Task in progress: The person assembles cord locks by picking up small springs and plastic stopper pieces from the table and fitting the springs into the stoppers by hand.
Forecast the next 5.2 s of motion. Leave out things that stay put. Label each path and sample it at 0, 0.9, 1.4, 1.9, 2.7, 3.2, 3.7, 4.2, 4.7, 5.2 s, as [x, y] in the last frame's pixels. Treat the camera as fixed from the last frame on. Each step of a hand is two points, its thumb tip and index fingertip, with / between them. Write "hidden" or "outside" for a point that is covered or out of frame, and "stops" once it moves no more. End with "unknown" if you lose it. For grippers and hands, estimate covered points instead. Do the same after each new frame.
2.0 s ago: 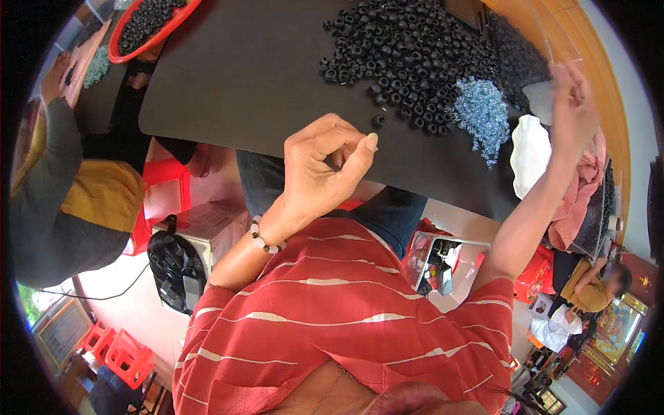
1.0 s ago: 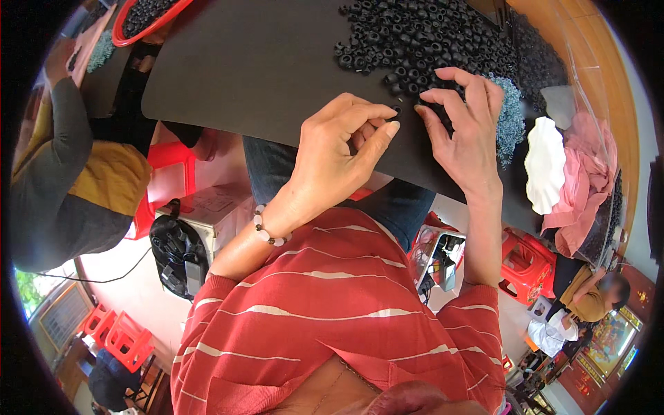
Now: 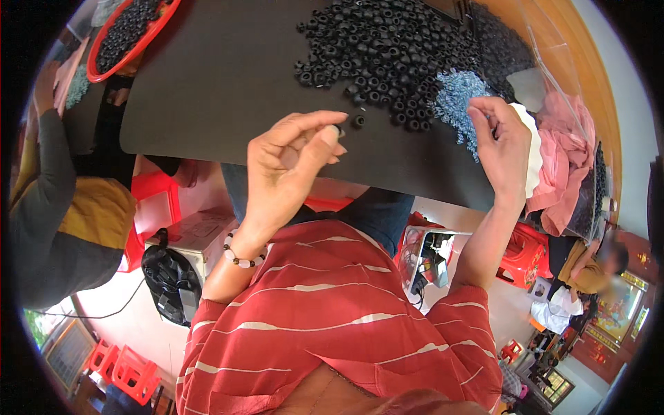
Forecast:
black cord lock housing: [338, 132] hidden hidden hidden hidden hidden [397, 165] [381, 182] [318, 143] [308, 137]
small bluish metal spring: hidden [462, 116] [465, 115] [463, 114] [458, 105] [452, 120] [427, 160] [382, 182] [319, 142] [310, 136]
left hand: [331, 134]/[341, 120] [409, 124]/[412, 117] [455, 124]/[458, 110] [458, 124]/[447, 123] [447, 112]/[440, 122] [452, 132]/[448, 140] [395, 176]/[396, 138] [372, 184]/[382, 159] [324, 159]/[319, 133] [310, 150]/[308, 128]
right hand: [470, 113]/[472, 103] [464, 118]/[465, 114] [473, 115]/[467, 121] [468, 114]/[463, 116] [467, 106]/[464, 106] [460, 124]/[454, 119] [434, 161]/[435, 152] [387, 184]/[398, 170] [376, 95]/[373, 89] [336, 83]/[338, 77]

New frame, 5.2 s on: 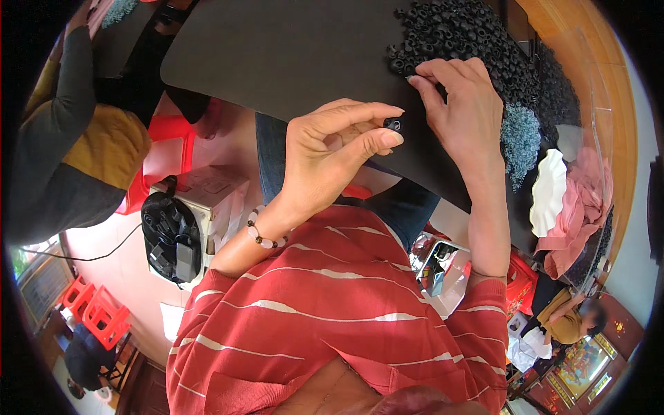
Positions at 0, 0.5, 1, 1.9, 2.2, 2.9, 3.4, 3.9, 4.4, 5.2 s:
black cord lock housing: [393, 124] [396, 124] [397, 123] [425, 154] [424, 155] [420, 170] [424, 189] [425, 187] [431, 186] [431, 195]
black cord lock plunger: [408, 78] [408, 78] [409, 77] [439, 157] [438, 159] [433, 171] [437, 192] [432, 187] [441, 190] [442, 197]
left hand: [393, 139]/[395, 116] [396, 137]/[399, 114] [400, 138]/[400, 114] [422, 170]/[426, 142] [418, 168]/[423, 144] [414, 173]/[427, 156] [415, 195]/[434, 175] [408, 185]/[433, 175] [422, 196]/[441, 176] [412, 193]/[438, 178]
right hand: [422, 80]/[426, 75] [424, 85]/[427, 79] [417, 88]/[422, 84] [449, 157]/[445, 147] [445, 162]/[442, 151] [440, 168]/[435, 153] [447, 194]/[419, 179] [429, 185]/[420, 182] [454, 192]/[426, 181] [456, 199]/[422, 184]

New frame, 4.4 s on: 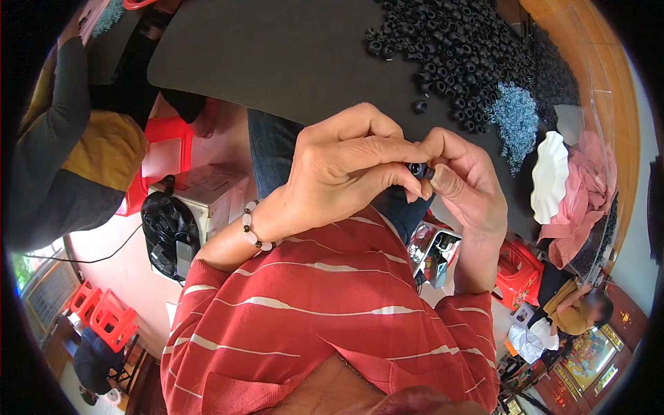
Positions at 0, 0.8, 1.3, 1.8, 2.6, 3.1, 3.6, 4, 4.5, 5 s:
black cord lock housing: [416, 169] [417, 178] [420, 197] [422, 156] hidden hidden hidden hidden hidden hidden
black cord lock plunger: [427, 172] [428, 180] [430, 166] [431, 154] hidden hidden hidden hidden hidden hidden
black cord lock housing: hidden hidden hidden hidden hidden [404, 30] [407, 64] [399, 88] [399, 109] [361, 92]
left hand: [408, 180]/[426, 157] [398, 177]/[422, 160] [412, 201]/[427, 176] [408, 165]/[420, 141] [381, 97]/[381, 96] [380, 94]/[378, 96] [387, 68]/[397, 56] [386, 82]/[394, 80] [392, 104]/[398, 105] [354, 91]/[362, 86]
right hand: [441, 173]/[412, 164] [443, 182]/[408, 168] [446, 203]/[415, 196] [443, 157]/[427, 146] [596, 62]/[602, 60] [415, 39]/[414, 19] [409, 82]/[418, 59] [403, 108]/[418, 85] [403, 114]/[413, 103] [409, 95]/[410, 84]

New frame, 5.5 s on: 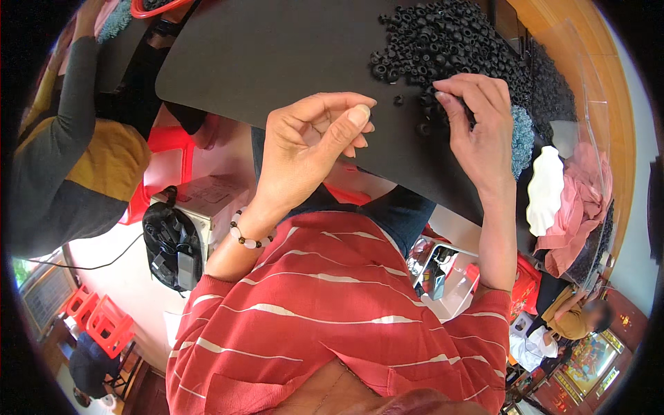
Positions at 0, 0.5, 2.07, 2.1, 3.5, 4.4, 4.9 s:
black cord lock housing: hidden hidden [391, 144] [393, 145] [411, 156] [438, 164] [444, 169]
black cord lock plunger: hidden hidden hidden hidden [464, 112] [469, 167] [467, 176]
left hand: [360, 112]/[370, 105] [354, 109]/[365, 100] [396, 161]/[399, 138] [396, 161]/[399, 139] [414, 171]/[416, 151] [440, 180]/[442, 156] [442, 181]/[453, 161]
right hand: [447, 96]/[443, 86] [390, 82]/[389, 64] [482, 150]/[484, 145] [484, 152]/[485, 147] [471, 118]/[474, 113] [471, 176]/[472, 158] [469, 186]/[470, 168]

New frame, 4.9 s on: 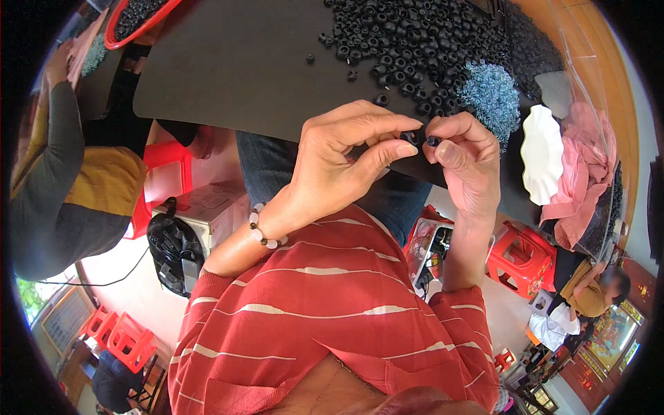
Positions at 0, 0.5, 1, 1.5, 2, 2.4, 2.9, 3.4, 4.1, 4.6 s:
black cord lock housing: [409, 138] [402, 138] [403, 133] [438, 150] [438, 155] [429, 170] [403, 167] [360, 132] [371, 138] [391, 154]
black cord lock plunger: [433, 141] [438, 128] hidden hidden hidden hidden hidden hidden [424, 120] [421, 160]
small bluish metal spring: hidden hidden hidden [496, 153] [480, 157] [436, 169] [404, 166] [362, 131] [373, 137] [392, 153]
left hand: [405, 151]/[412, 127] [397, 150]/[404, 126] [402, 141]/[401, 132] [439, 160]/[441, 147] [434, 164]/[440, 145] [422, 173]/[433, 157] [400, 173]/[406, 156] [361, 143]/[364, 124] [372, 150]/[375, 131] [391, 167]/[395, 143]
right hand: [437, 151]/[437, 132] [439, 135]/[443, 125] [450, 138]/[459, 128] [497, 165]/[503, 161] [487, 161]/[489, 161] [441, 173]/[443, 171] [414, 152]/[421, 138] [450, 125]/[448, 117] [427, 129]/[433, 123] [429, 162]/[425, 151]

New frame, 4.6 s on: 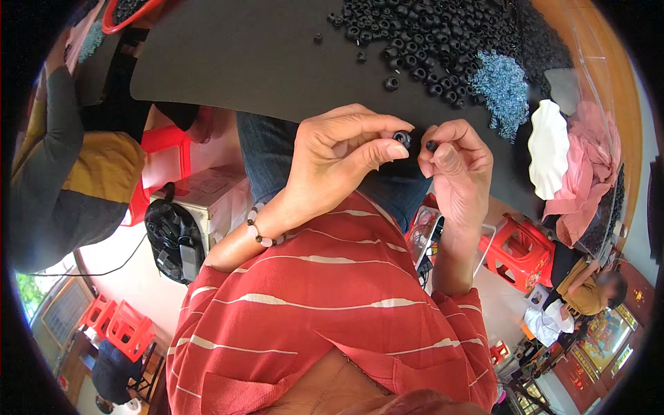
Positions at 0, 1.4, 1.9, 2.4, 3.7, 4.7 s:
black cord lock housing: [402, 139] hidden [413, 164] [412, 170] [420, 177] [419, 174]
black cord lock plunger: [432, 146] [422, 159] [425, 165] [421, 170] [428, 177] [427, 173]
right hand: [440, 149]/[435, 137] [425, 165]/[427, 161] [429, 172]/[431, 167] [427, 178]/[433, 174] [437, 186]/[416, 168] [445, 176]/[417, 175]

